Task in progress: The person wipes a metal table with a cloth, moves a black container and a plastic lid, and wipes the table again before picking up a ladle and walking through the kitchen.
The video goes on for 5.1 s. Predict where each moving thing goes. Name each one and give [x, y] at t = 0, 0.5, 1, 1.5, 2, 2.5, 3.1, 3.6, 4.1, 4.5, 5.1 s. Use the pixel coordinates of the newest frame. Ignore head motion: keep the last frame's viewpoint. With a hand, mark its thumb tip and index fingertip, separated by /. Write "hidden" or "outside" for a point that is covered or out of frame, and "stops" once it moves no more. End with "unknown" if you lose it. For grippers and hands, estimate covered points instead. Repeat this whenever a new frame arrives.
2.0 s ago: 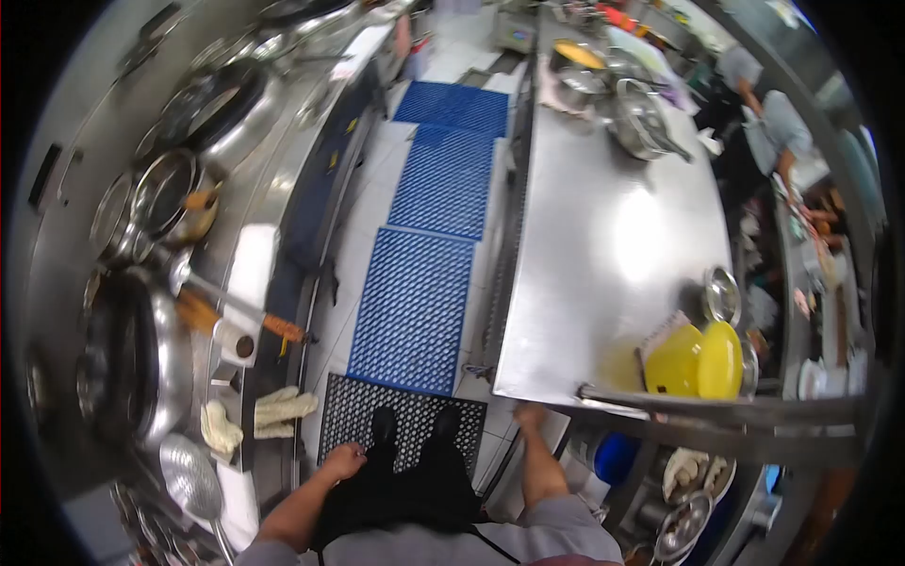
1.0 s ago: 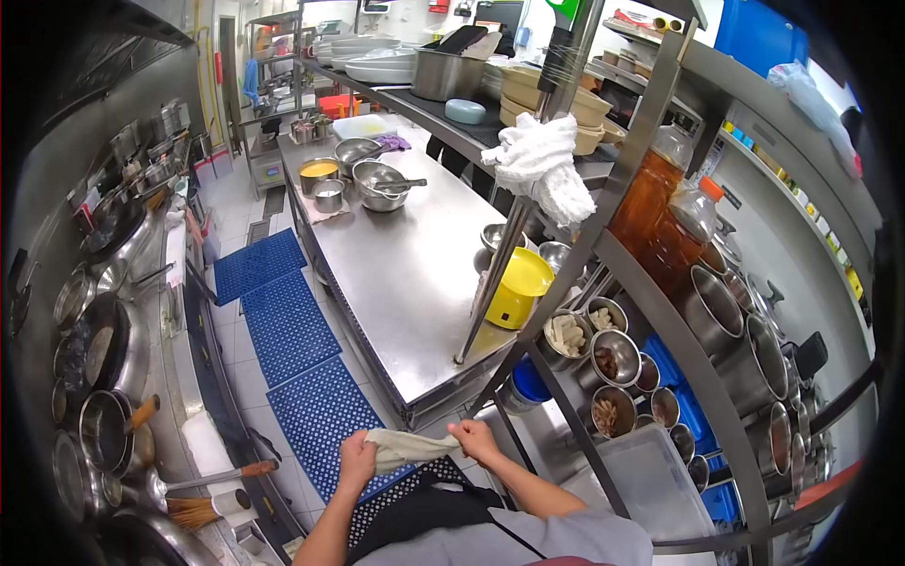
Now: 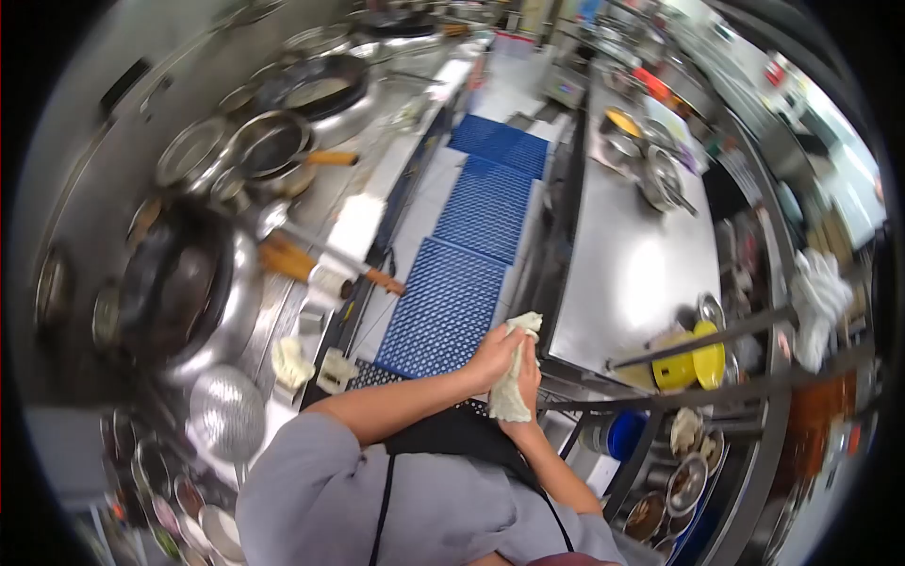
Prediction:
pale yellow cloth: [515, 371] [489, 336] [477, 359] [473, 374] [494, 373] [563, 444] [568, 529] outside outside outside outside
left hand: [522, 330]/[533, 332] [491, 315]/[500, 310] [489, 347]/[486, 358] [472, 346]/[489, 360] [500, 367]/[501, 386] [577, 428]/[570, 440] [572, 525]/[557, 531] outside outside outside outside
right hand: [494, 368]/[514, 340] [471, 352]/[480, 315] [465, 363]/[472, 351] [481, 367]/[478, 346] [474, 414]/[480, 397] [580, 457]/[579, 444] [550, 527]/[556, 525] outside outside outside outside

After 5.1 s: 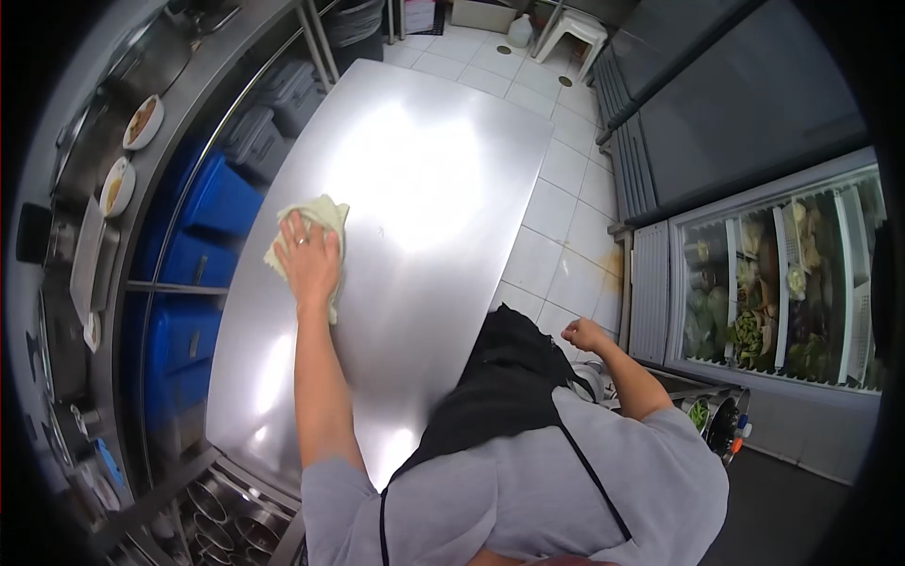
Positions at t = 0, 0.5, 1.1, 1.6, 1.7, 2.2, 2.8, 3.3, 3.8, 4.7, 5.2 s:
pale yellow cloth: [311, 243] [408, 239] [350, 152] [404, 89] [431, 83] [474, 28] [402, 13] [327, 26] [233, 56] [147, 130] [124, 138]
left hand: [331, 236]/[314, 224] [441, 245]/[412, 244] [367, 130]/[336, 145] [428, 81]/[407, 86] [458, 78]/[437, 80] [465, 27]/[464, 29] [401, 8]/[396, 15] [318, 16]/[324, 23] [243, 39]/[237, 45] [85, 208]/[80, 219] [39, 221]/[29, 250]
right hand: [563, 333]/[569, 333] [605, 261]/[606, 267] [567, 125]/[561, 129] [570, 92]/[571, 96] [573, 93]/[574, 96] [479, 47]/[477, 52] [390, 13]/[393, 20] [318, 38]/[314, 45] [231, 66]/[235, 71] [131, 144]/[141, 141] [114, 140]/[124, 146]

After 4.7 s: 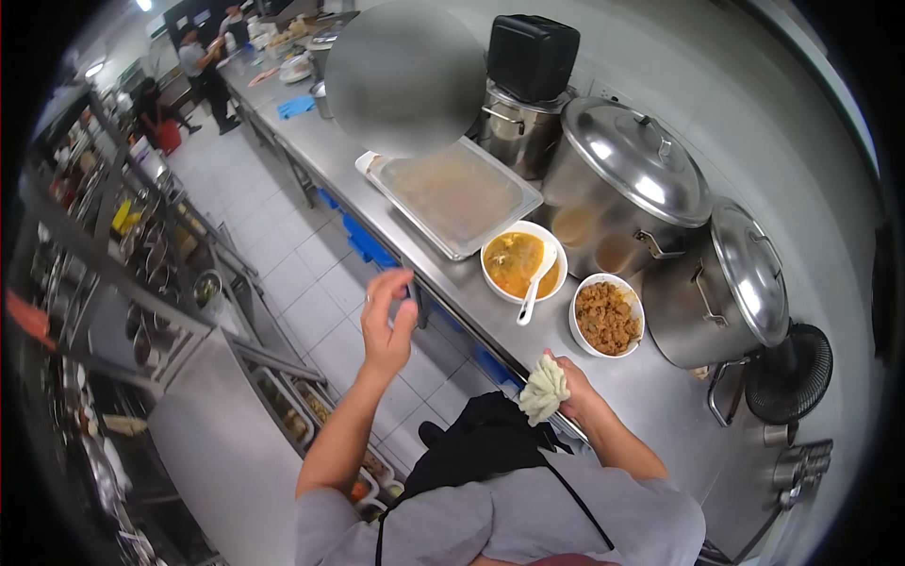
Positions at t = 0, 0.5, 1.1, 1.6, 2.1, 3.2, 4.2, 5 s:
pale yellow cloth: [544, 389] [561, 335] [569, 346] [562, 378] [590, 402] [593, 395] stops
left hand: [414, 302]/[409, 277] [513, 95]/[481, 65] [540, 56]/[509, 15] [540, 37]/[523, 6] [539, 32]/[535, 17] [542, 30]/[541, 20] [540, 32]/[549, 14] [538, 34]/[549, 21]
right hand: [543, 349]/[536, 370] [573, 308]/[553, 327] [593, 331]/[578, 337] [582, 355]/[569, 372] [624, 392]/[607, 407] [627, 384]/[609, 401] stops

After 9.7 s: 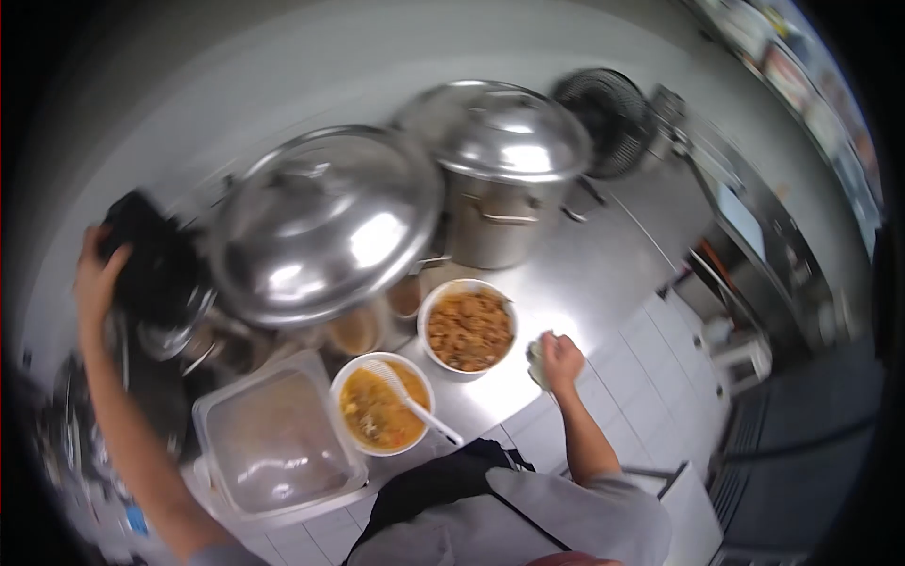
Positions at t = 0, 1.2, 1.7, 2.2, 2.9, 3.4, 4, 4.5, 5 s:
black box-shaped container: [151, 260] [151, 263] [153, 263] [155, 263] [149, 264] [150, 264] [147, 283] [142, 260] [140, 272]

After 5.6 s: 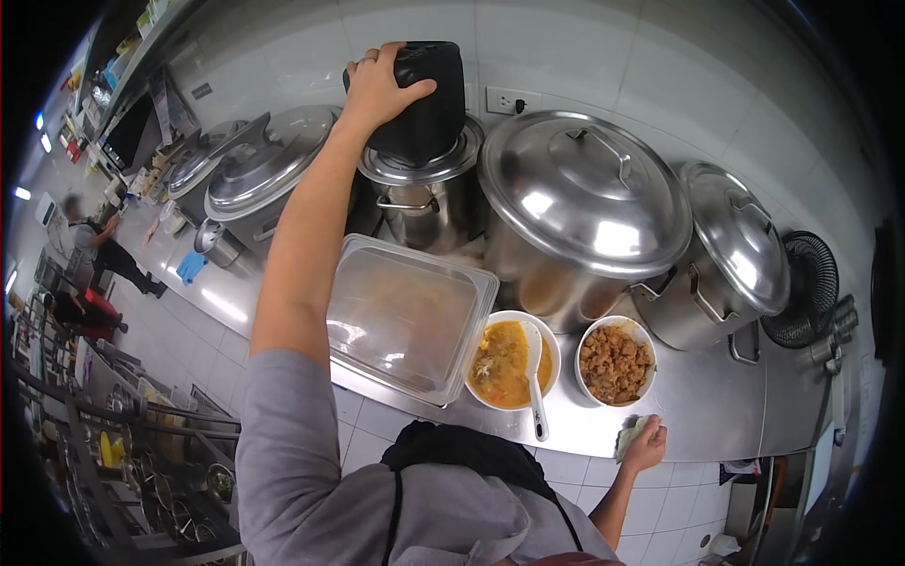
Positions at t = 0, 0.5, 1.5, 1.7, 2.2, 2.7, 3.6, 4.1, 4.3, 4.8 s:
black box-shaped container: [416, 102] [416, 101] [442, 98] [425, 103] stops
left hand: [430, 85]/[401, 43] [426, 85]/[403, 42] [438, 73]/[421, 44] [414, 63]/[405, 41] [421, 59]/[414, 43] stops

